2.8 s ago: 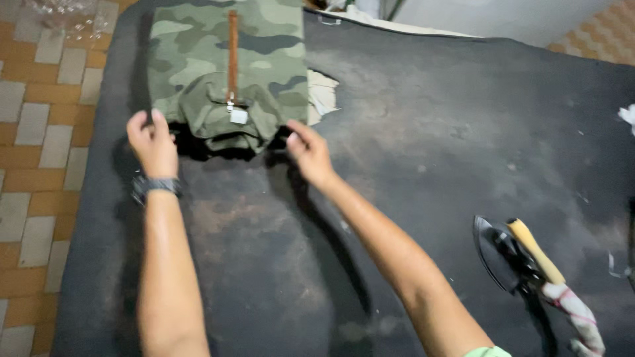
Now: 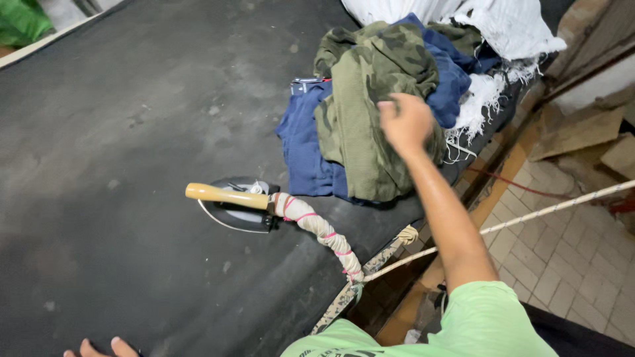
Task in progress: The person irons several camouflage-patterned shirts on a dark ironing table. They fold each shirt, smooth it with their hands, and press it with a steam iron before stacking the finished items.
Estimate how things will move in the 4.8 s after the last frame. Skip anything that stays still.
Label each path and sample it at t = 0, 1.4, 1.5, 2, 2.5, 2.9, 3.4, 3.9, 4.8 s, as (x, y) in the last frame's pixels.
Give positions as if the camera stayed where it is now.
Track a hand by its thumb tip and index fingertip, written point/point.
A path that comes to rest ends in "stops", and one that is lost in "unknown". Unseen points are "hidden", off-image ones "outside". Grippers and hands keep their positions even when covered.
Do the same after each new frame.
green camouflage long-sleeve shirt: (375, 109) outside outside (95, 287) (101, 321) outside outside outside outside
left hand: (114, 328)/(84, 334) outside outside outside/(14, 350) (43, 343)/(43, 349) outside outside outside outside
right hand: (385, 106)/(393, 101) (183, 338)/(193, 301) (179, 331)/(189, 301) (154, 218)/(155, 186) (247, 232)/(247, 201) (280, 266)/(270, 282) (282, 295)/(289, 286) (318, 308)/(327, 299) (263, 283)/(273, 273)

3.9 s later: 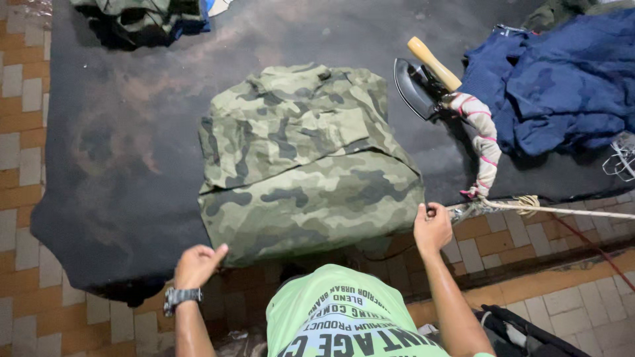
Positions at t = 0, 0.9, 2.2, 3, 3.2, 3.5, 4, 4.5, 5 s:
green camouflage long-sleeve shirt: (308, 164) (294, 154) (312, 150) (297, 135) (302, 151) (300, 151) (288, 145) (299, 161) (280, 151)
left hand: (220, 248)/(210, 257) (194, 108)/(184, 106) (256, 75)/(245, 74) (146, 110)/(141, 110) (231, 130)/(208, 127) (228, 142)/(209, 140) (212, 156)/(190, 145) (203, 151)/(190, 139) (58, 174)/(71, 175)
right hand: (421, 206)/(429, 207) (407, 151)/(421, 148) (353, 86)/(359, 77) (378, 101)/(376, 89) (389, 99)/(383, 95) (391, 91)/(391, 91) (361, 113)/(362, 105) (413, 165)/(390, 152) (350, 170)/(345, 158)

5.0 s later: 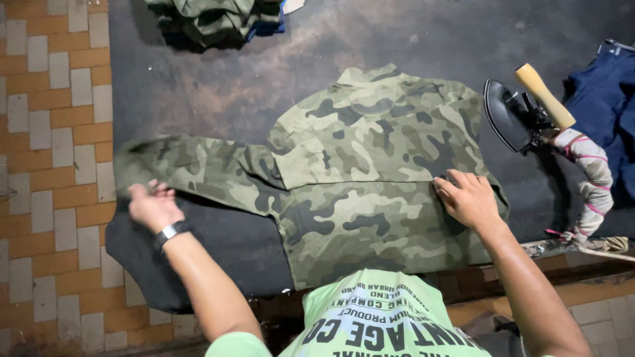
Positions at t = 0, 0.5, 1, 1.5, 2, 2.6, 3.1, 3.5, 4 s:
green camouflage long-sleeve shirt: (379, 178) (397, 177) (390, 177) (374, 170) (369, 181) (383, 179) (379, 180) (375, 157) (347, 168)
left hand: (132, 184)/(143, 183) (204, 189)/(215, 164) (294, 155)/(283, 147) (276, 138)/(266, 135) (323, 206)/(319, 176) (402, 161)/(396, 151) (490, 152)/(469, 123) (478, 107)/(473, 107) (371, 128)/(352, 121)
right hand: (441, 194)/(437, 180) (440, 162)/(441, 142) (452, 215)/(457, 188) (460, 132)/(468, 130) (421, 154)/(434, 131) (506, 238)/(518, 235) (504, 245)/(516, 251) (474, 262)/(471, 261) (419, 284)/(421, 265)

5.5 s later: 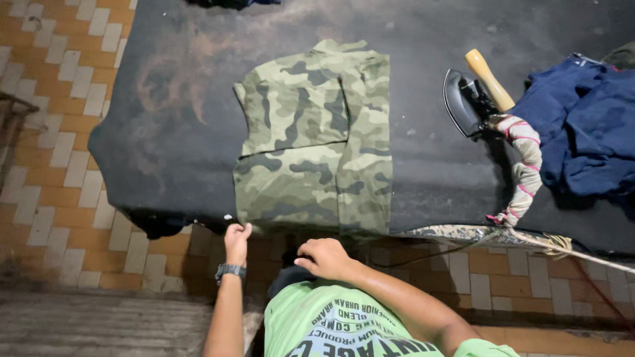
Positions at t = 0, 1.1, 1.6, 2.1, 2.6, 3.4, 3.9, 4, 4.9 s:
green camouflage long-sleeve shirt: (317, 144) (330, 146) (332, 146) (321, 144) (336, 134) (319, 154) (317, 158) (317, 160) (318, 134)
left hand: (252, 221)/(247, 223) (323, 116)/(316, 113) (325, 117)/(318, 118) (323, 107)/(321, 98) (289, 189)/(287, 188) (289, 263)/(288, 258) (274, 286)/(288, 267) (269, 282)/(285, 265) (275, 230)/(272, 239)
right hand: (297, 263)/(301, 257) (322, 245)/(321, 249) (310, 242)/(320, 241) (320, 239)/(326, 245) (377, 236)/(383, 238) (342, 265)/(346, 254) (355, 283)/(341, 266) (355, 279)/(343, 265) (356, 237)/(357, 242)

